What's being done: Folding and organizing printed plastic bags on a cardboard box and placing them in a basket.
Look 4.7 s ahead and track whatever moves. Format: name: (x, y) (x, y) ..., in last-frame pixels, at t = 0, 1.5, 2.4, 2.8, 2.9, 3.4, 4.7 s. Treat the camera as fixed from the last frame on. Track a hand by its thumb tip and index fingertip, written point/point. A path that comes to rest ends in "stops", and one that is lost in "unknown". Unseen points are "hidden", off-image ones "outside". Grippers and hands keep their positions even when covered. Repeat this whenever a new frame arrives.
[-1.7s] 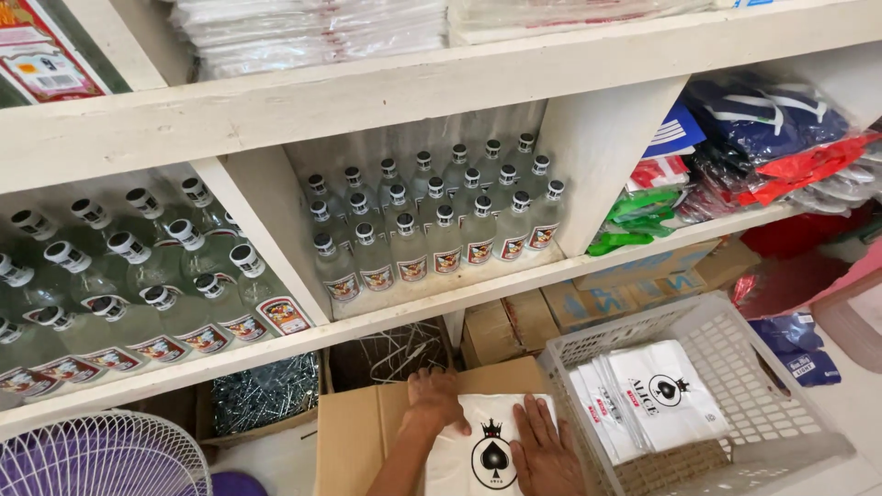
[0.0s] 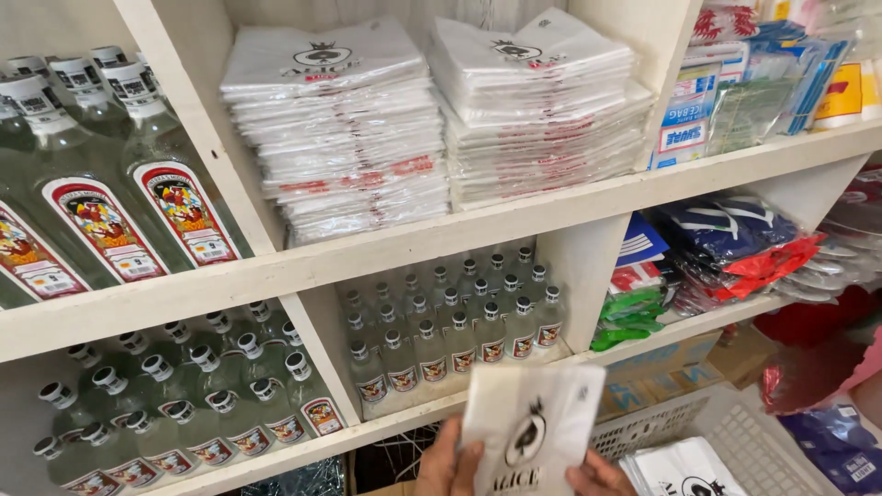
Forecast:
white ALICE plastic bag pack: (529, 433) outside (530, 50) (532, 51) (531, 52) (536, 51) hidden
white ALICE plastic bag pack: (688, 478) (688, 478) (688, 478) (688, 478) (688, 478) (688, 478) (717, 490)
left hand: (479, 448)/(484, 422) (471, 72)/outside (481, 53)/(472, 56) (501, 83)/(476, 76) (498, 85)/(474, 80) (505, 113)/(489, 55) outside
right hand: (573, 463)/(563, 432) (669, 12)/outside (627, 54)/(613, 41) (625, 67)/(611, 49) (626, 66)/(615, 42) (642, 112)/(634, 76) outside

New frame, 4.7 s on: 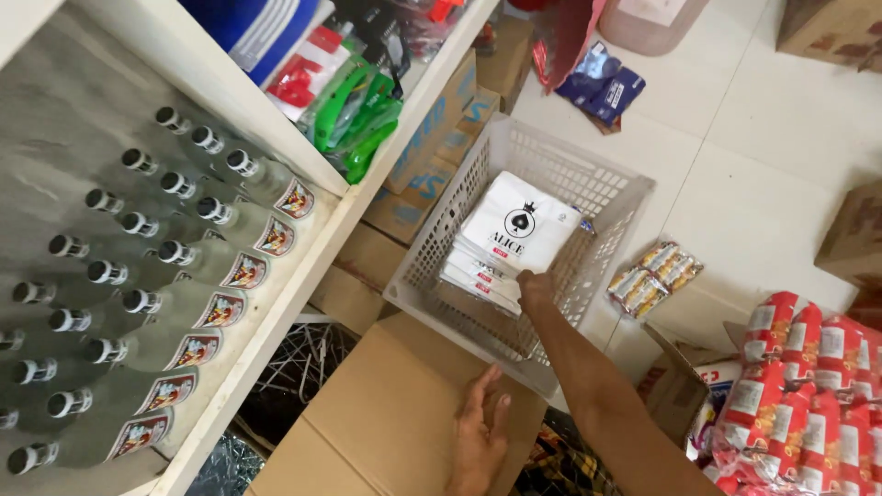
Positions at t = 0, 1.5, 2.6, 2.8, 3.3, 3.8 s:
white ALICE plastic bag pack: (520, 226) (506, 232) outside outside outside outside
left hand: (505, 398)/(495, 365) (440, 416)/(456, 393) outside outside outside outside
right hand: (523, 274)/(531, 271) (523, 245)/(519, 228) outside outside/(310, 489) (307, 477)/(285, 461) (337, 433)/(338, 424)

